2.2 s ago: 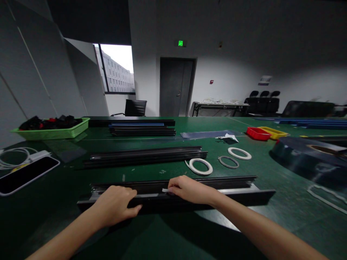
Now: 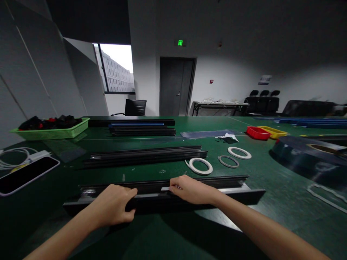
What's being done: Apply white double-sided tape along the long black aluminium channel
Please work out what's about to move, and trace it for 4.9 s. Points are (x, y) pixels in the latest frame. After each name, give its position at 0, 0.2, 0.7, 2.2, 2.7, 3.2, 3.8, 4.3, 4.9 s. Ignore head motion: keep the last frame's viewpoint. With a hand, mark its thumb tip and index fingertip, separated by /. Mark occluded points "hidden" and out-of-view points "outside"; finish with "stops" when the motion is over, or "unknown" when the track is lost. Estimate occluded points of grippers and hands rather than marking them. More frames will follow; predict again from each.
long black aluminium channel: (165, 197) (164, 197) (163, 197) (160, 197) (160, 197) (159, 197) (153, 198) stops
left hand: (134, 207)/(133, 202) (138, 207)/(139, 201) (138, 206)/(137, 202) (135, 207)/(135, 202) (145, 206)/(144, 200) (143, 207)/(141, 201) (136, 207)/(133, 202) (136, 206)/(134, 201) (143, 206)/(142, 201)

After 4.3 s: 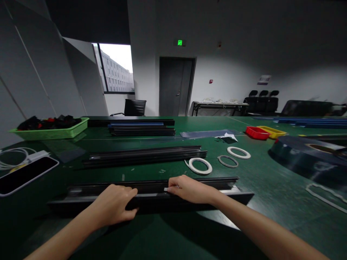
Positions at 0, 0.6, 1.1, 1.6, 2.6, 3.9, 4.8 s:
long black aluminium channel: (153, 198) (153, 198) (145, 198) (144, 198) (144, 198) (135, 198) (131, 198)
left hand: (135, 206)/(134, 200) (142, 205)/(142, 201) (137, 206)/(135, 201) (137, 206)/(136, 201) (141, 205)/(141, 201) (141, 207)/(147, 191) (141, 205)/(142, 198)

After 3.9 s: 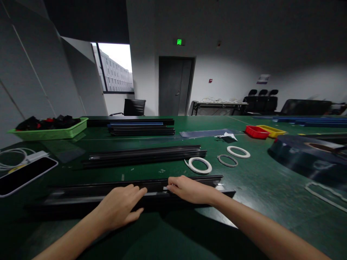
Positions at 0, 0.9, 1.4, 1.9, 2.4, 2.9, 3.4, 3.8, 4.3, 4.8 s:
long black aluminium channel: (134, 198) (130, 198) (125, 199) (124, 198) (120, 200) (119, 200) (118, 200) (111, 201) stops
left hand: (140, 207)/(147, 191) (141, 205)/(142, 198) (136, 206)/(136, 201) (136, 207)/(135, 201) (132, 208)/(129, 204) (138, 207)/(135, 200) (140, 207)/(136, 204) (133, 208)/(130, 206) (133, 209)/(132, 207) (133, 209)/(133, 207)
right hand: (168, 186)/(172, 192) (172, 187)/(171, 192) (168, 187)/(171, 191) (169, 187)/(170, 193) (172, 188)/(169, 193) (167, 188)/(169, 194) (166, 187)/(172, 188) (167, 183)/(175, 187) (170, 181)/(178, 186) (173, 177)/(174, 184)

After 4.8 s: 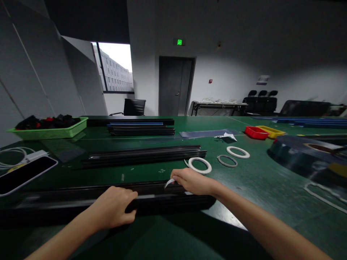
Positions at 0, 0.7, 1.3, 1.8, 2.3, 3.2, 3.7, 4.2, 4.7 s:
long black aluminium channel: (111, 201) (112, 200) (107, 202) (107, 203) (106, 203) (106, 203) (100, 200) (100, 200) (97, 198)
left hand: (134, 208)/(133, 206) (142, 208)/(143, 203) (135, 210)/(133, 204) (135, 210)/(133, 204) (134, 211)/(133, 205) (142, 210)/(146, 202) (138, 205)/(138, 200) (142, 203)/(138, 197) (140, 202)/(136, 195)
right hand: (174, 177)/(174, 183) (171, 181)/(176, 183) (173, 176)/(175, 181) (174, 173)/(175, 180) (172, 173)/(177, 179) (174, 174)/(177, 180) (173, 169)/(179, 177) (171, 175)/(178, 179) (174, 168)/(174, 175)

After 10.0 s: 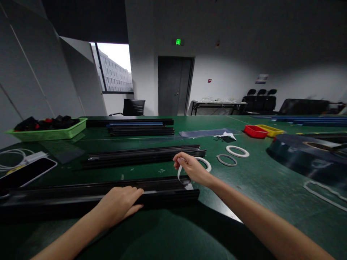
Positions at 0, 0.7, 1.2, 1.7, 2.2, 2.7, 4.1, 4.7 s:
long black aluminium channel: (97, 199) (97, 198) (95, 198) (96, 199) (95, 198) (95, 199) (114, 196) (128, 193)
white tape backing strip: (179, 173) (188, 170) (210, 189) (215, 191) stops
white double-sided tape roll: (201, 165) (201, 165) (201, 165) (198, 165) (198, 164) (187, 160) (174, 169) (190, 170)
right hand: (178, 159)/(175, 161) (185, 168)/(193, 173) (203, 176)/(200, 176) (196, 172)/(194, 172) (196, 169)/(194, 170) (183, 167)/(182, 165) (165, 194)/(171, 186) (176, 190)/(181, 186)

